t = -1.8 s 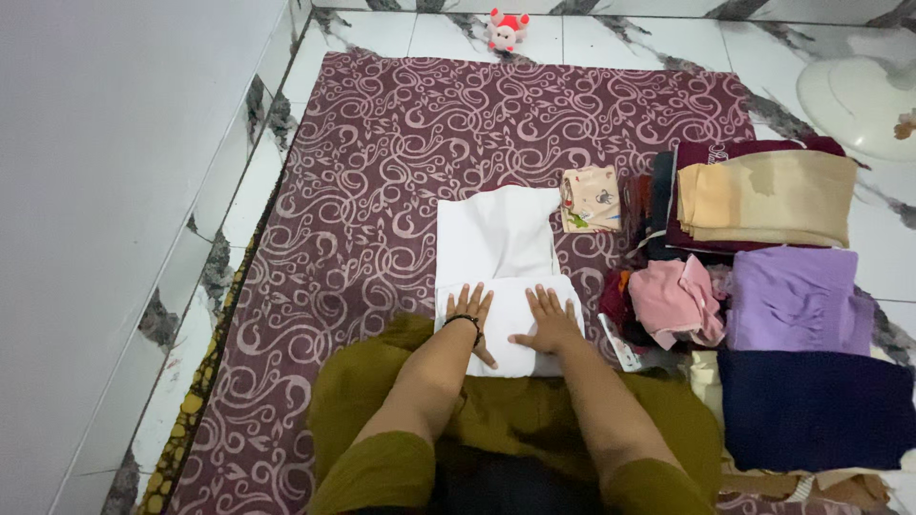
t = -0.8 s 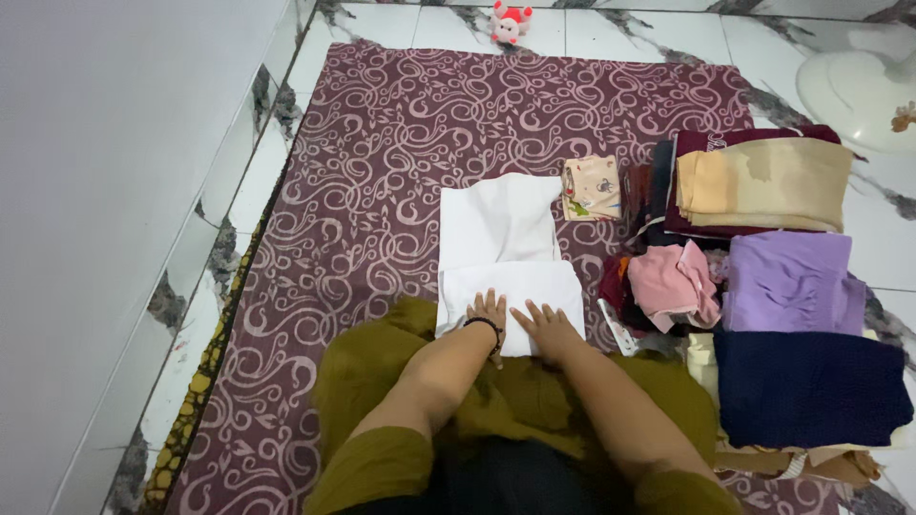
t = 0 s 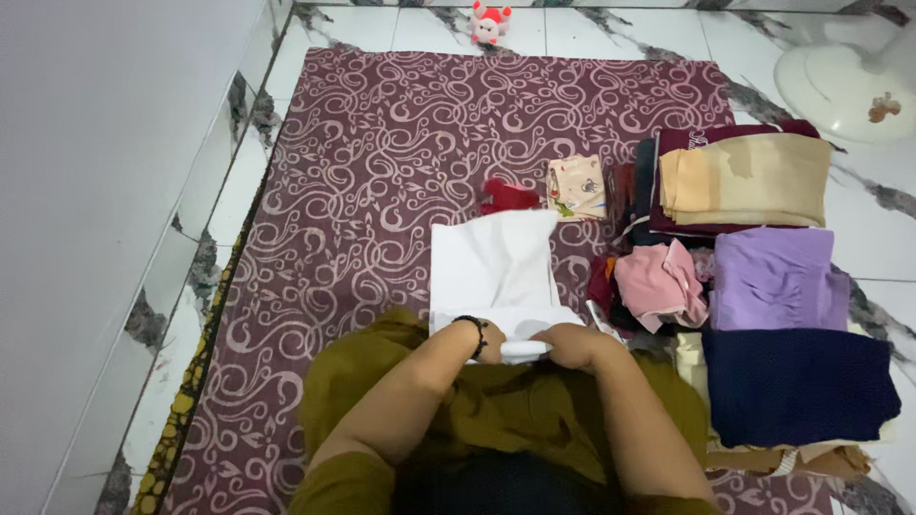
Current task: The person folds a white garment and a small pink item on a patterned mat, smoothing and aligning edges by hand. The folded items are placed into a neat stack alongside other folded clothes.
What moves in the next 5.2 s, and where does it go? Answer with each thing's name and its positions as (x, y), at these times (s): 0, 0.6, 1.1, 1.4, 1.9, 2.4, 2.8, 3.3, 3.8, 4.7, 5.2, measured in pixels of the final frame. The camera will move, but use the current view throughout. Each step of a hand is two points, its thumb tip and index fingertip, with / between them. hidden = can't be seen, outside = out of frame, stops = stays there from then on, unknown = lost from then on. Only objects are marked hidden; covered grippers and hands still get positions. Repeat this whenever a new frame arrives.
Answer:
left hand: (491, 358)/(494, 347) (478, 333)/(480, 317) (450, 331)/(452, 305) (441, 256)/(438, 255) (460, 275)/(445, 262) (456, 294)/(433, 293) (443, 312)/(419, 300) (437, 317)/(425, 303) (433, 287)/(426, 266) (481, 273)/(466, 248) (478, 274)/(462, 249)
right hand: (549, 353)/(526, 346) (565, 315)/(568, 312) (553, 315)/(552, 305) (566, 268)/(566, 266) (557, 275)/(563, 261) (550, 289)/(574, 290) (559, 304)/(565, 307) (569, 321)/(574, 311) (568, 301)/(572, 290) (530, 269)/(541, 246) (506, 262)/(507, 240)

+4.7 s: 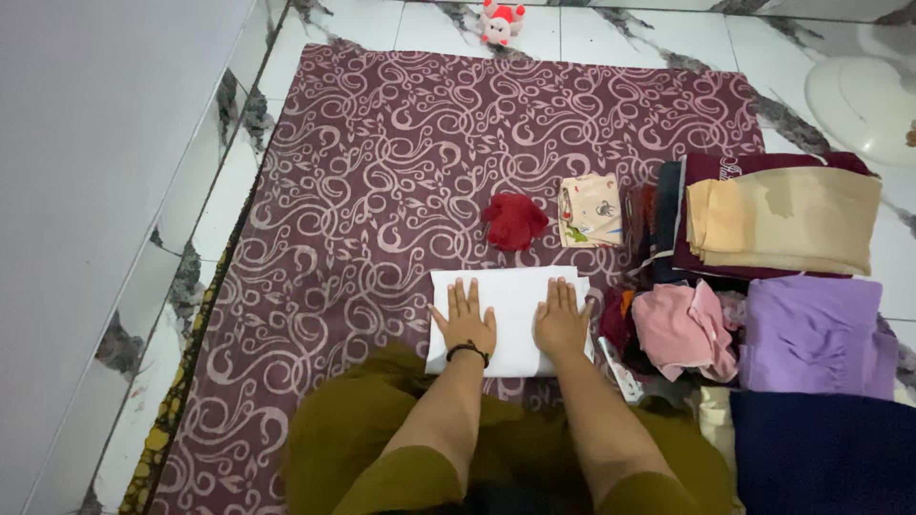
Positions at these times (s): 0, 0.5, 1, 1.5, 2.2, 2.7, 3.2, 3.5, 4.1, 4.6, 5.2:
left hand: (487, 308)/(471, 279) (485, 309)/(467, 280) (485, 307)/(466, 278) (483, 305)/(466, 277) (483, 306)/(466, 277) (484, 307)/(467, 277) (502, 303)/(495, 273) (477, 285)/(455, 266) (508, 331)/(500, 298) (477, 323)/(458, 293) (478, 321)/(459, 292)
right hand: (541, 303)/(554, 277) (515, 296)/(517, 270) (518, 296)/(525, 270) (522, 291)/(534, 264) (503, 313)/(514, 282) (523, 312)/(550, 284) (524, 311)/(550, 283) (524, 312)/(550, 284) (526, 313)/(551, 286) (518, 312)/(538, 281) (530, 288)/(540, 262)

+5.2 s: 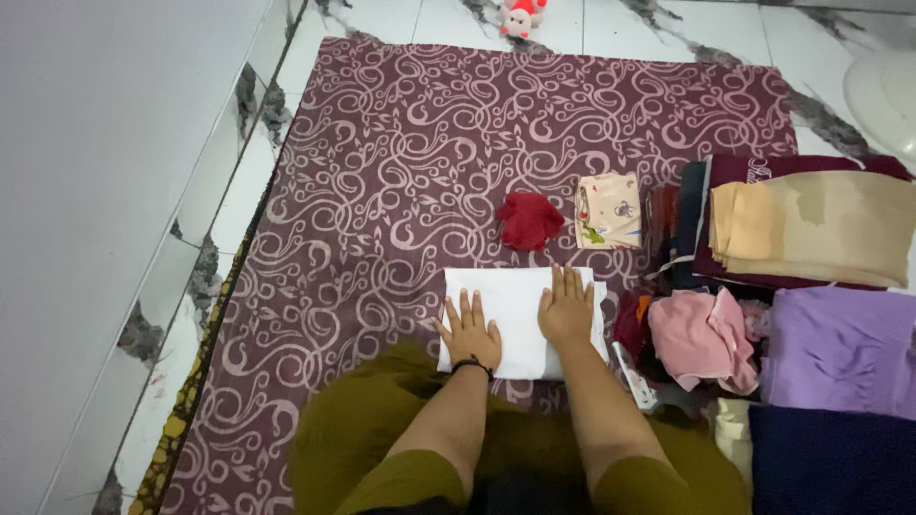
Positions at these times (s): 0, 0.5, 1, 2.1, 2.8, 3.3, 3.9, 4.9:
white garment: (521, 323) (522, 325) (523, 324) (520, 319) (540, 293) (517, 321) (522, 323) (537, 318)
left hand: (492, 323)/(474, 292) (490, 325)/(472, 293) (490, 325)/(472, 293) (490, 322)/(473, 290) (475, 265)/(497, 252) (497, 313)/(471, 297) (492, 297)/(476, 292) (480, 299)/(449, 286)
right hand: (546, 292)/(558, 265) (509, 309)/(508, 281) (517, 320)/(533, 289) (564, 311)/(604, 302) (541, 341)/(520, 314) (545, 352)/(550, 339) (556, 351)/(567, 330) (577, 341)/(587, 341)

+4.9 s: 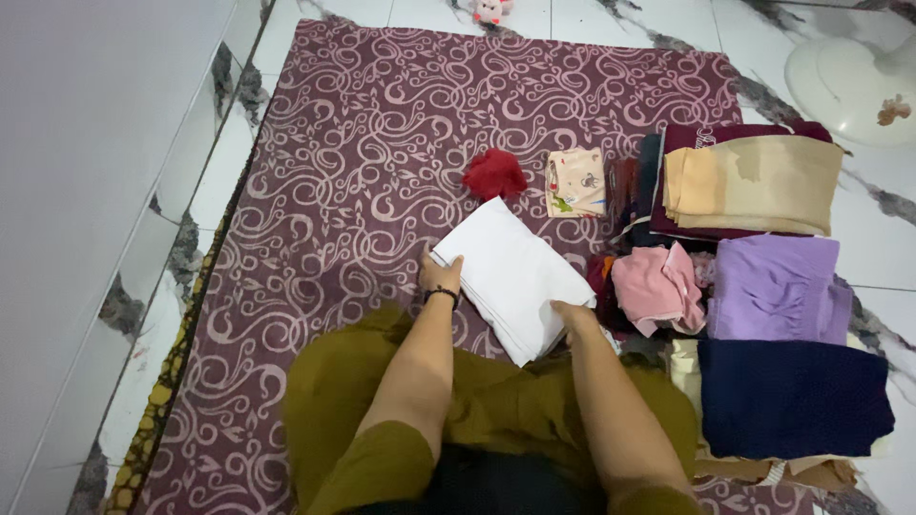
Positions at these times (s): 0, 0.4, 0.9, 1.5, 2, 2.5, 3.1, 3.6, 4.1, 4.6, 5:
left hand: (459, 262)/(429, 253) (464, 282)/(447, 276) (460, 268)/(444, 263) (455, 280)/(436, 282) (451, 282)/(425, 262) (491, 284)/(476, 249) (504, 292)/(483, 248) (490, 278)/(477, 250) (482, 277)/(460, 250) stops
right hand: (550, 297)/(559, 300) (560, 280)/(576, 275) (577, 273)/(585, 283) (565, 284)/(576, 285) (575, 299)/(587, 286) (585, 301)/(591, 292) (543, 284)/(544, 263) (521, 280)/(535, 254) (513, 270)/(520, 242) (522, 255)/(531, 230) (534, 264)/(552, 239)

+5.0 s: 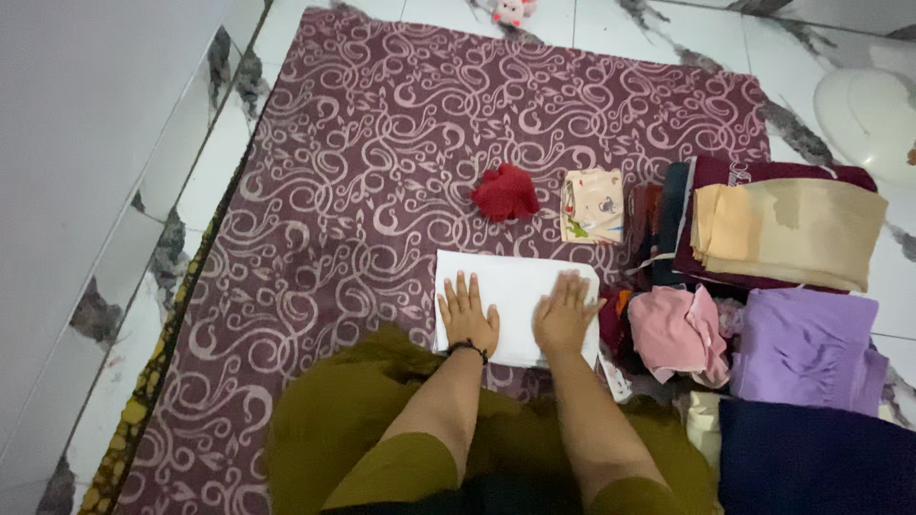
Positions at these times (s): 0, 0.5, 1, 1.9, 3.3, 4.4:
left hand: (492, 308)/(470, 275) (499, 308)/(479, 273) (497, 287)/(488, 258) (525, 364)/(503, 288) (518, 321)/(503, 286) (502, 316)/(501, 283)

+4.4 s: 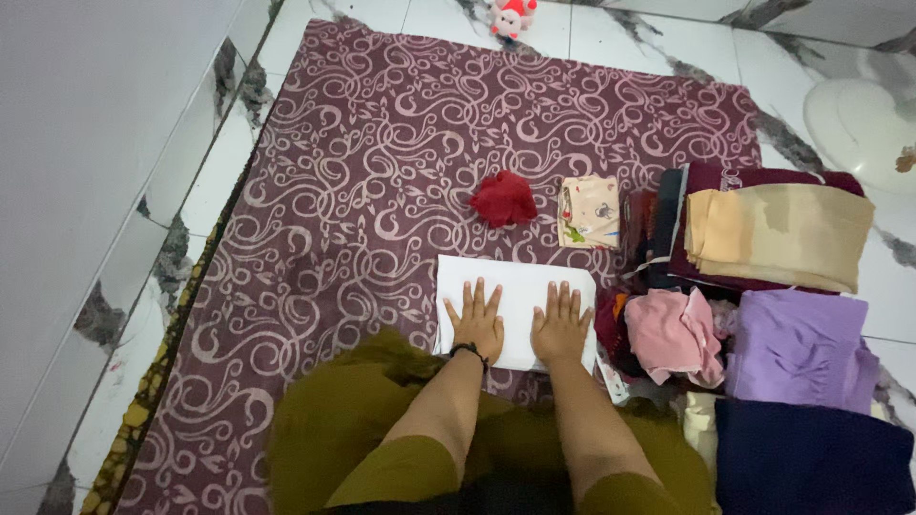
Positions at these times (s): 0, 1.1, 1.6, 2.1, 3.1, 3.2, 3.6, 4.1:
small pink garment: (673, 335) (673, 335) (673, 335) (673, 335) (673, 335) (673, 335) (677, 334) (733, 324)
left hand: (498, 320)/(498, 287) (502, 309)/(490, 275) (502, 312)/(486, 278) (499, 317)/(485, 279) (500, 316)/(486, 282) (499, 316)/(486, 282) (497, 334)/(490, 307) (548, 361)/(553, 363)
right hand: (537, 310)/(554, 284) (538, 312)/(554, 287) (539, 312)/(554, 286) (503, 307)/(505, 279) (561, 328)/(566, 313) (580, 327)/(582, 328) (653, 341)/(668, 312) (741, 341)/(741, 330)

